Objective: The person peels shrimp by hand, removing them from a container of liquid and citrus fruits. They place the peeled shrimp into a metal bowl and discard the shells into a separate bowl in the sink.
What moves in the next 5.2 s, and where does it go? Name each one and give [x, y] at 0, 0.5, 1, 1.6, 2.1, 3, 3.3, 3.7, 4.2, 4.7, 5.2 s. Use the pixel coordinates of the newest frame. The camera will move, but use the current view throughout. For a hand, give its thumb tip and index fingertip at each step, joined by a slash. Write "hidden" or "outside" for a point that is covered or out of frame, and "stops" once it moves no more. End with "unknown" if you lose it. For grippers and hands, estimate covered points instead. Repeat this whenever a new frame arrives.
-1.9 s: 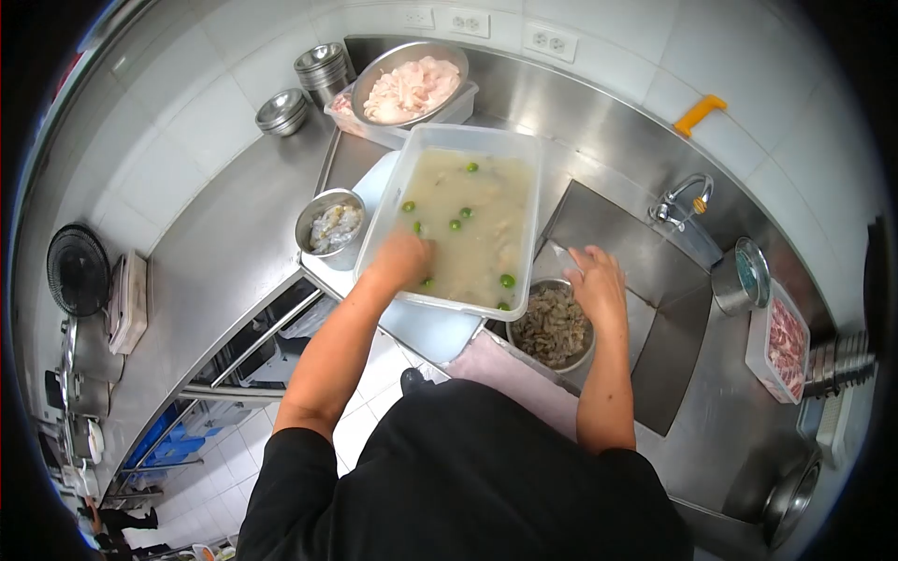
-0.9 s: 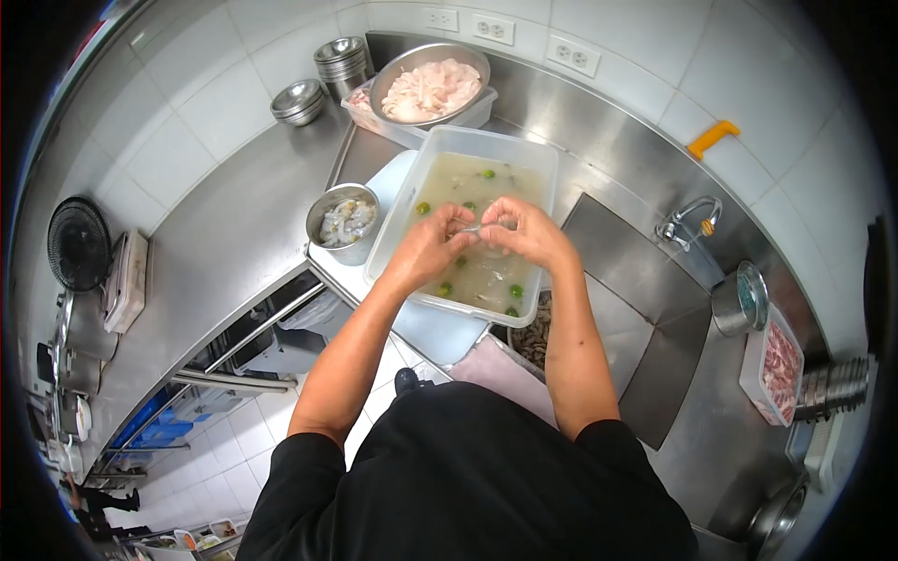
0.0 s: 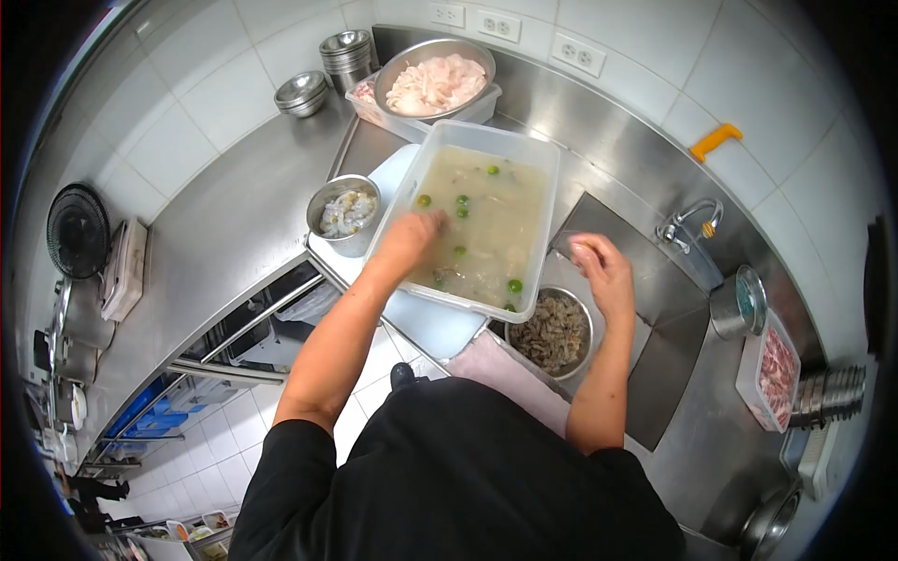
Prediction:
raw shrimp: [466, 229] [464, 230] [462, 230] [468, 236] [474, 215] [452, 224] [443, 215] hidden hidden hidden hidden
left hand: [439, 240]/[439, 228] [448, 249]/[449, 241] [458, 235]/[454, 233] [464, 237]/[467, 234] [456, 218]/[466, 208] [452, 212]/[455, 223] [433, 195]/[439, 200] [418, 225]/[415, 212] [469, 246]/[464, 255] [473, 231]/[475, 221] [474, 204]/[475, 211]
right hand: [572, 254]/[569, 246] [527, 241]/[523, 232] [471, 235]/[467, 215] [479, 235]/[470, 227] [486, 222]/[473, 213] [462, 240]/[473, 253] [487, 239]/[495, 245] [588, 275]/[594, 261] [499, 246]/[505, 249] [488, 222]/[495, 216] [483, 232]/[489, 223]

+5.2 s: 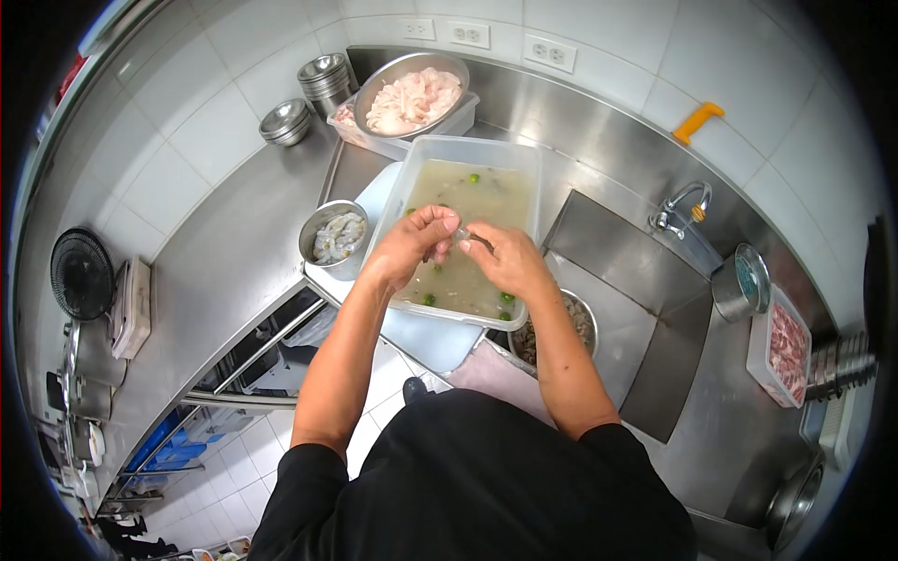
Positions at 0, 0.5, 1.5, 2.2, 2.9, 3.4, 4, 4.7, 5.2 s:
raw shrimp: [462, 234] [460, 240] [456, 251] [464, 228] [434, 244] [337, 208] hidden hidden hidden
raw shrimp: hidden hidden hidden hidden hidden hidden hidden [482, 215] [454, 223]
left hand: [454, 219]/[457, 225] [423, 253]/[428, 246] [449, 250]/[450, 250] [451, 241]/[456, 223] [435, 230]/[441, 243] [353, 204]/[344, 189] [459, 291]/[453, 279] [475, 240]/[466, 206] [458, 224]/[458, 220]
right hand: [466, 246]/[472, 236] [565, 260]/[565, 253] [464, 250]/[455, 238] [462, 234]/[463, 230] [448, 257]/[458, 265] [566, 252]/[562, 246] [506, 262]/[501, 262] [482, 213]/[486, 203] [469, 233]/[469, 225]

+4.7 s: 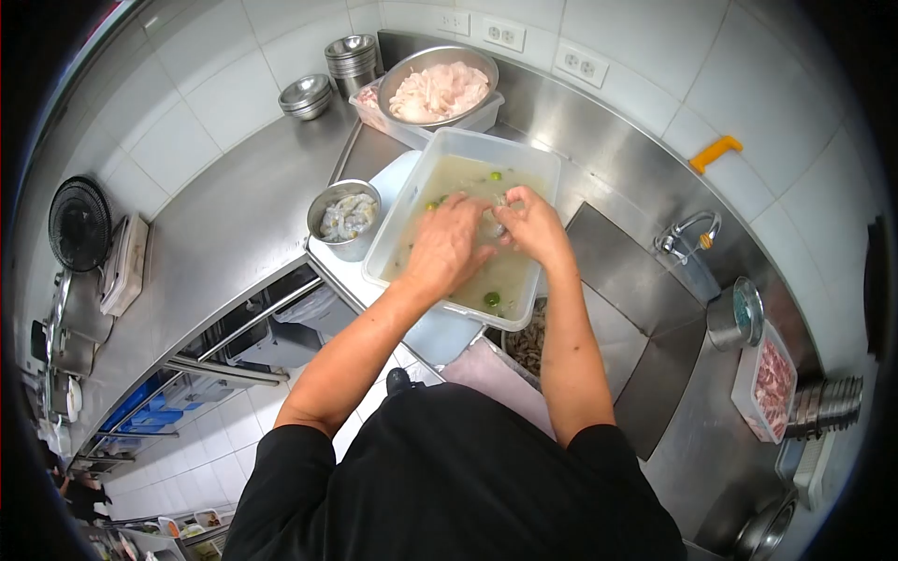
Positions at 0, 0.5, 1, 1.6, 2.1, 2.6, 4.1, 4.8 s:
raw shrimp: [498, 213] [471, 216] [470, 228] [469, 241] [473, 243] [482, 231] [470, 238] [473, 233]
left hand: [490, 236]/[486, 202] [476, 218]/[476, 215] [462, 243]/[459, 243] [465, 242]/[463, 240] [468, 244]/[470, 238] [474, 240]/[475, 219] [471, 241]/[471, 232] [459, 228]/[466, 224]
right hand: [499, 211]/[504, 202] [485, 228]/[485, 221] [553, 242]/[554, 239] [476, 246]/[471, 237] [485, 240]/[474, 231] [486, 235]/[488, 231] [566, 272]/[570, 254] [554, 249]/[549, 241]

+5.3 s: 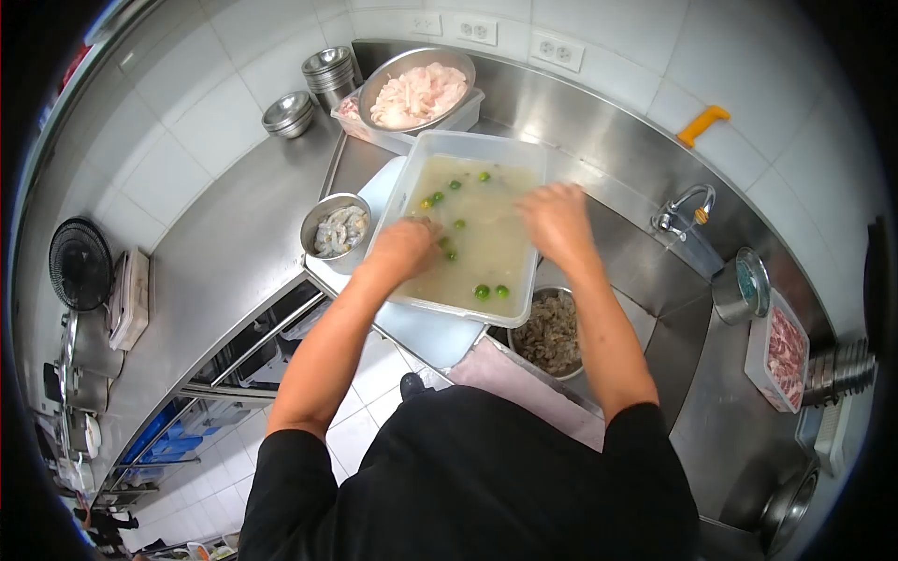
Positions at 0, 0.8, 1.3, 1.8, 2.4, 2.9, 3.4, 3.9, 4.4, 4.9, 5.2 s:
raw shrimp: hidden [476, 209] [465, 224] [463, 235] [461, 249] [464, 234] [472, 236] [455, 244] hidden hidden hidden
left hand: [431, 250]/[433, 224] [460, 235]/[457, 211] [473, 225]/[470, 224] [453, 244]/[449, 238] [459, 249]/[457, 247] [451, 238]/[457, 223] [464, 242]/[463, 233] [440, 226]/[443, 227] [430, 226]/[430, 210] [455, 233]/[454, 228] [456, 222]/[464, 230]
right hand: [532, 214]/[527, 209] [480, 217]/[476, 216] [480, 226]/[479, 220] [563, 253]/[565, 247] [475, 251]/[468, 240] [479, 239]/[469, 233] [476, 244]/[481, 247] [479, 254]/[481, 258] [567, 300]/[574, 294] [515, 239]/[516, 218] [473, 230]/[470, 214]

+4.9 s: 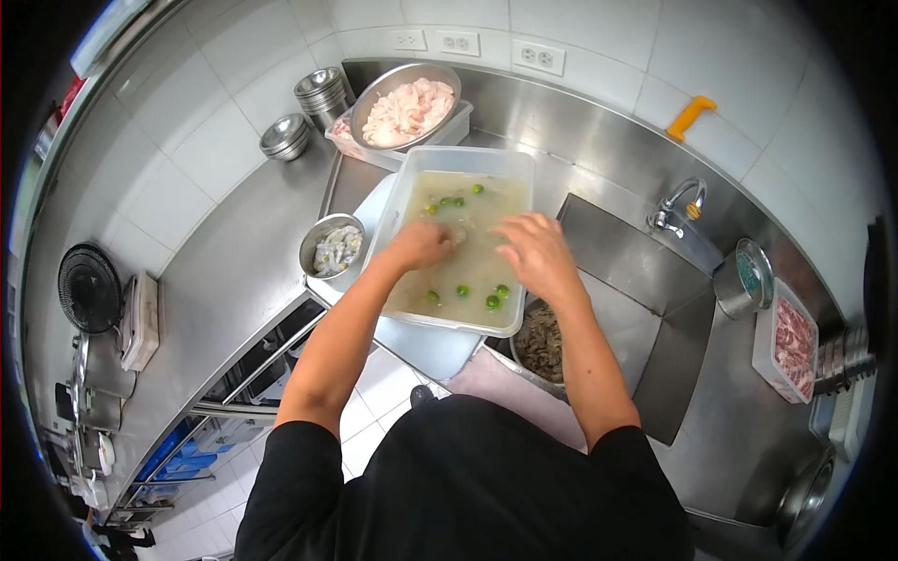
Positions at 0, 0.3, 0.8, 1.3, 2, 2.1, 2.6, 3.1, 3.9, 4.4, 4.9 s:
raw shrimp: hidden [449, 232] [455, 238] [454, 249] [453, 262] [454, 264] [442, 241] [454, 246] [344, 223] hidden hidden
left hand: [447, 247]/[446, 242] [442, 237]/[452, 244] [448, 215]/[451, 222] [442, 269]/[441, 259] [446, 265]/[448, 262] [446, 267]/[448, 264] [424, 249]/[431, 239] [451, 253]/[452, 253] [369, 222]/[356, 202] [462, 264]/[456, 263] [447, 245]/[443, 241]
right hand: [502, 249]/[502, 228] [460, 243]/[457, 228] [472, 252]/[471, 248] [563, 276]/[561, 259] [459, 266]/[456, 260] [463, 266]/[457, 262] [457, 248]/[442, 238] [461, 254]/[465, 258] [573, 283]/[576, 269] [479, 256]/[474, 235] [458, 254]/[459, 241]

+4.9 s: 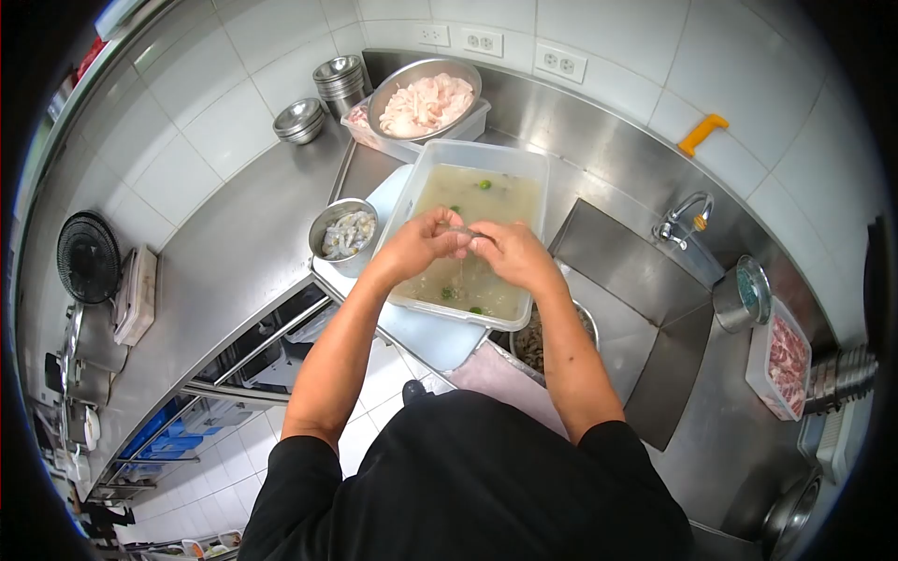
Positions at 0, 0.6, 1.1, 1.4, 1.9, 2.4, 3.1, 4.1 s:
raw shrimp: [464, 231] [466, 241] [467, 249] [470, 257] [469, 235] [476, 240] [452, 234] hidden
left hand: [463, 235]/[459, 231] [436, 249]/[433, 246] [466, 250]/[465, 251] [464, 260]/[464, 258] [451, 240]/[456, 228] [473, 251]/[471, 234] [442, 221]/[446, 225] [464, 245]/[461, 242]
right hand: [473, 245]/[474, 233] [580, 269]/[577, 261] [479, 256]/[473, 243] [480, 255]/[475, 248] [484, 241]/[469, 229] [484, 244]/[485, 240] [494, 261]/[502, 262] [467, 239]/[474, 235]

